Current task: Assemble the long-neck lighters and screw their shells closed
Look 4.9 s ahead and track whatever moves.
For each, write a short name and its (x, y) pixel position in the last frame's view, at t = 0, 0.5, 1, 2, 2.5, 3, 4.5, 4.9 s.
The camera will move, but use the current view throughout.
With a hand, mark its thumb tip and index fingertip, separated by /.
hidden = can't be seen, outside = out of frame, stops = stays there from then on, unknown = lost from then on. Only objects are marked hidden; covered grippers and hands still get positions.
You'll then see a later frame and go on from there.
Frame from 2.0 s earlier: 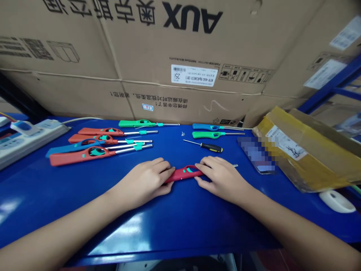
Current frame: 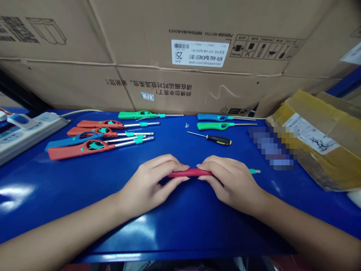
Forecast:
crimson long-neck lighter: (193, 172) (193, 158) (192, 157) (193, 163) (183, 153) (191, 168) (191, 177) (189, 177)
left hand: (184, 179)/(190, 172) (175, 164)/(177, 159) (176, 159)/(176, 153) (184, 165)/(184, 161) (175, 156)/(172, 156) (183, 168)/(179, 168) (182, 167)/(182, 173) (175, 185)/(182, 176)
right hand: (203, 175)/(199, 172) (211, 162)/(209, 159) (213, 161)/(211, 161) (214, 161)/(213, 160) (227, 158)/(222, 151) (208, 172)/(202, 163) (218, 145)/(216, 136) (217, 144)/(217, 140)

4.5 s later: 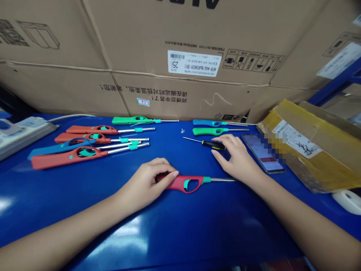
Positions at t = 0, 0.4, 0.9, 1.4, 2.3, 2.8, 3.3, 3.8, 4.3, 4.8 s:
crimson long-neck lighter: (188, 184) (186, 184) (189, 184) (189, 184) (202, 180) stops
black and yellow screwdriver: (208, 144) (208, 144) (207, 144) (217, 134) (210, 142) (211, 146) (213, 153) (211, 156) (211, 155) (213, 154)
tiny silver screw: hidden hidden hidden (187, 124) (163, 152) (166, 157) (169, 166) stops
left hand: (178, 174)/(179, 180) (171, 192)/(178, 183) (172, 193)/(182, 183) (158, 194)/(165, 183) (169, 159)/(168, 150) (170, 161)/(169, 161) (169, 169)/(170, 170) stops
right hand: (213, 151)/(211, 142) (213, 149)/(212, 145) (210, 149)/(209, 145) (225, 137)/(224, 135) (225, 128)/(219, 135) (224, 133)/(218, 137) (223, 139)/(219, 145) (220, 143)/(217, 148) (220, 141)/(218, 146) (222, 140)/(220, 145)

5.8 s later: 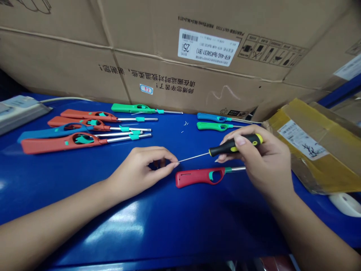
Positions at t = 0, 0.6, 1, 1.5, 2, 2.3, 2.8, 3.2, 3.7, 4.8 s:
crimson long-neck lighter: (209, 175) (209, 175) (205, 178) (203, 177) (203, 178) (203, 178) (202, 178) (202, 178) (201, 178) (204, 177)
black and yellow screwdriver: (222, 149) (219, 151) (218, 152) (210, 154) (212, 159) (215, 161) (211, 161) (207, 163) (202, 158) (199, 155)
tiny silver screw: (178, 162) (182, 173) (178, 183) (177, 184) (178, 183) (180, 180) (176, 183) (177, 184) (178, 183) (182, 183)
left hand: (177, 165)/(178, 166) (181, 175)/(182, 174) (182, 191)/(188, 170) (182, 189)/(189, 175) (185, 187)/(189, 173) (184, 181)/(186, 182) (186, 189)/(190, 177) stops
right hand: (234, 135)/(230, 141) (220, 144)/(220, 139) (215, 135)/(219, 139) (201, 146)/(206, 147) (205, 151)/(208, 150) (208, 155)/(213, 150) (205, 157)/(210, 153) (197, 161)/(202, 155) (202, 158)/(196, 124) (200, 160)/(185, 122)

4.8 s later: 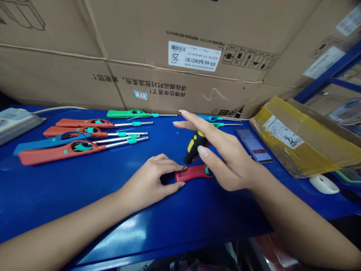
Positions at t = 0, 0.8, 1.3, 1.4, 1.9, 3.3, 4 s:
black and yellow screwdriver: (193, 149) (197, 156) (189, 151) (188, 154) (188, 153) (191, 152) (192, 153)
right hand: (195, 153)/(179, 123) (187, 164)/(176, 137) (192, 159)/(173, 129) (190, 160)/(175, 136) (190, 160)/(177, 140) (194, 156)/(179, 135) (198, 155)/(177, 132)

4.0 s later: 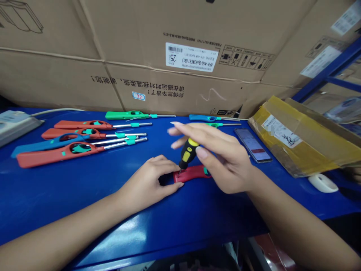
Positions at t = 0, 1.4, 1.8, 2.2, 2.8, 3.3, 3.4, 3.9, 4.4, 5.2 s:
crimson long-neck lighter: (198, 172) (200, 180) (200, 180) (196, 178) (193, 178) (184, 159) (184, 159) (189, 129) (211, 120) (211, 122)
black and yellow screwdriver: (188, 154) (186, 156) (186, 159) (211, 120) (192, 145) (192, 146) (192, 146) (200, 145) (191, 147) (203, 143)
orange long-neck lighter: (71, 151) (71, 151) (71, 151) (71, 151) (71, 151) (71, 151) (71, 151) (71, 151) (71, 151) (80, 148)
left hand: (182, 183)/(186, 176) (183, 184)/(186, 176) (183, 184)/(186, 174) (172, 192)/(184, 173) (181, 183)/(188, 175) (176, 163)/(182, 159) (176, 163)/(180, 157) (185, 131)/(186, 127) (209, 124)/(209, 116) (89, 154)/(79, 139)
right hand: (194, 155)/(172, 132) (192, 160)/(172, 142) (195, 163)/(177, 156) (228, 125)/(232, 114) (205, 151)/(199, 146) (202, 159)/(205, 163) (200, 160)/(203, 163) (211, 157)/(202, 156) (205, 151)/(193, 145) (220, 149)/(208, 144)

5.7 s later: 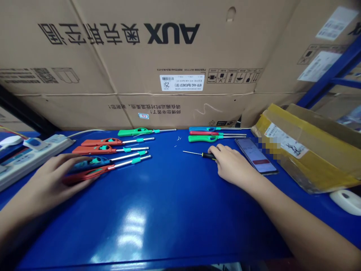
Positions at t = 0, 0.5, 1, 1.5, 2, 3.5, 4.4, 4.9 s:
orange long-neck lighter: (90, 174) (99, 184) (185, 193) (188, 190) (188, 190) (185, 191) stops
left hand: (93, 174)/(96, 163) (99, 189)/(106, 175) (186, 202)/(189, 187) (175, 193)/(187, 179) (179, 199)/(187, 181) (176, 182)/(178, 177) (177, 189)/(184, 184) (172, 170)/(177, 170)
right hand: (221, 160)/(212, 157) (218, 159)/(212, 157) (190, 202)/(191, 186) (195, 201)/(198, 189) (196, 195)/(197, 191) (201, 177)/(199, 177) (199, 176)/(197, 173) (199, 168)/(204, 171)

